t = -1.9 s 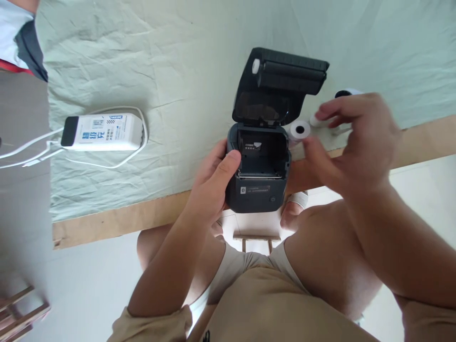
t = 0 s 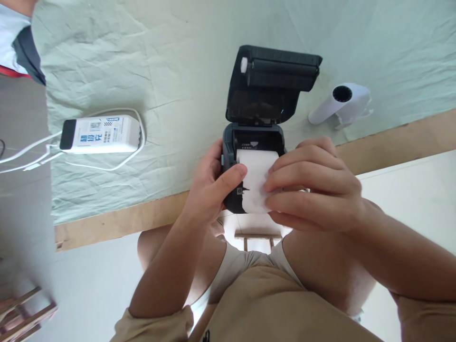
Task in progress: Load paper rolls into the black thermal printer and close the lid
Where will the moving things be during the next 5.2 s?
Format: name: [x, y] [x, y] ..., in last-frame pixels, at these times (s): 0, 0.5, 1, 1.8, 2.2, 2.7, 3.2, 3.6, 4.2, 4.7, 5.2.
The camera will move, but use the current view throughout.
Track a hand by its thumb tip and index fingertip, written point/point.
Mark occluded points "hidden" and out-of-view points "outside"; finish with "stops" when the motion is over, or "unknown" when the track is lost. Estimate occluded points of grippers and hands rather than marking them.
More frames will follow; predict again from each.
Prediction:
white paper roll with narrow core: [256, 166] [257, 168] hidden hidden hidden hidden [254, 156] [258, 159] [374, 101] [296, 125] [294, 126]
left hand: [253, 165]/[243, 145] [257, 183]/[241, 140] [258, 186]/[241, 138] [249, 164]/[244, 139] [216, 132]/[237, 122] [212, 139]/[228, 154] [211, 138]/[227, 149] [211, 131]/[239, 148] [230, 139]/[237, 148] stops
right hand: [265, 189]/[277, 206] [294, 157]/[312, 135] [281, 160]/[281, 124] [265, 174]/[263, 131] [265, 165]/[261, 123] [262, 178]/[267, 128] [305, 134]/[317, 127] [268, 148]/[264, 142] [343, 105]/[350, 82] [281, 142]/[288, 114] [310, 114]/[338, 62]

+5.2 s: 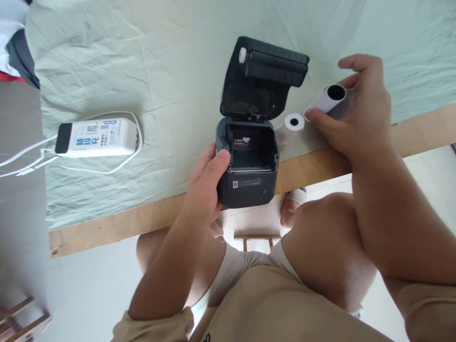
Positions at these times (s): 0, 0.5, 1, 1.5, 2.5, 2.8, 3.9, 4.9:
thin paper roll with wide black core: [327, 101] [348, 103] [260, 145] [250, 161] hidden hidden [252, 159] [381, 86]
left hand: [228, 141]/[236, 148] [231, 141]/[236, 148] [232, 143]/[237, 141] [233, 148]/[235, 151] [254, 179]/[235, 142] [254, 157]/[242, 145] [219, 144]/[229, 156] [234, 150]/[244, 145]
right hand: [305, 116]/[330, 66] [322, 128]/[350, 74] [262, 147]/[264, 152] [258, 176]/[262, 189] [298, 154]/[309, 155] [260, 166]/[303, 172] [297, 146]/[326, 164] [372, 77]/[377, 67]

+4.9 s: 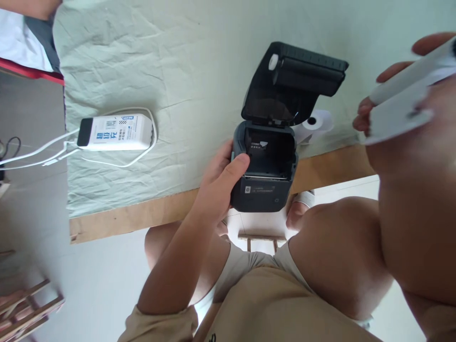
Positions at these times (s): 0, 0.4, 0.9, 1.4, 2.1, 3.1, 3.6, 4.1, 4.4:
white paper roll with narrow core: [310, 125] [310, 125] [310, 125] [309, 125] [298, 160] [268, 163] stops
thin paper roll with wide black core: [410, 84] [367, 102] [351, 105] [357, 108] stops
left hand: [250, 146]/[259, 142] [250, 146]/[257, 145] [253, 145]/[257, 146] [253, 144]/[256, 148] [255, 144]/[259, 148] [264, 155]/[260, 147] [260, 160]/[255, 144] [268, 184]/[253, 141] [270, 185]/[249, 138]
right hand: [400, 74]/[405, 63] [333, 111]/[362, 96] [341, 129]/[357, 76] [293, 139]/[304, 108] [297, 161]/[304, 139] [263, 189]/[267, 187] [266, 194]/[268, 194] [294, 160]/[339, 88] [303, 159]/[362, 69]

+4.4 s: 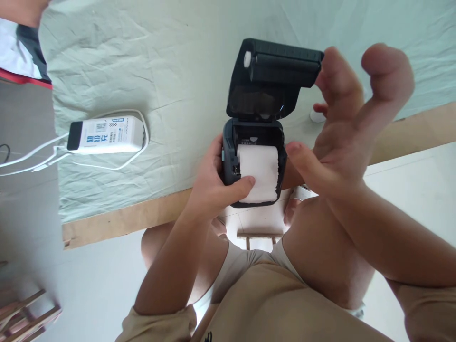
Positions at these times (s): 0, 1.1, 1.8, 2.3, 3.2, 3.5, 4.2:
white paper roll with narrow core: [257, 163] hidden hidden hidden [259, 153] [270, 146] [300, 128]
left hand: [259, 182]/[239, 137] [219, 139]/[245, 139] [253, 158]/[246, 137] [220, 136]/[233, 151] [236, 135]/[250, 146] [233, 139]/[243, 147] [230, 141]/[242, 142]
right hand: [287, 154]/[333, 65] [269, 160]/[260, 120] [268, 155]/[262, 117] [272, 162]/[272, 121] [265, 152]/[254, 132] unknown

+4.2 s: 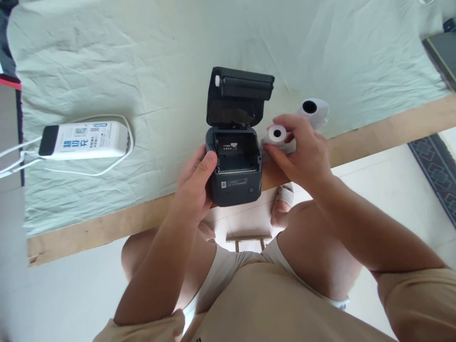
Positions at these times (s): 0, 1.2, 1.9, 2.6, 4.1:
thin paper roll with wide black core: [307, 111] [242, 147] [235, 152] [236, 164] [239, 167]
left hand: [214, 148]/[225, 149] [211, 145]/[225, 148] [214, 147]/[226, 150] [242, 169]/[225, 150] [240, 183]/[223, 145]
right hand: [266, 147]/[268, 125] [240, 151]/[236, 144] [247, 142]/[234, 150] [256, 163]/[254, 166] [267, 143]/[277, 92]

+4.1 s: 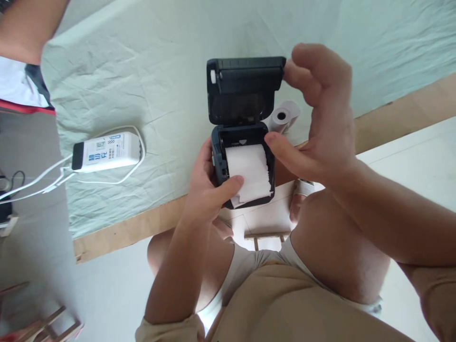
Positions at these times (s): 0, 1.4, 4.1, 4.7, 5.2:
thin paper roll with wide black core: [247, 163] hidden hidden [244, 151] [416, 84]
left hand: [248, 180]/[228, 141] [243, 155]/[239, 153] [213, 147]/[222, 166] [220, 147]/[238, 143] [221, 145]/[237, 142]
right hand: [274, 133]/[279, 68] [262, 136]/[283, 178] [261, 171]/[291, 156] [253, 148]/[254, 141] [374, 77]/[362, 75]

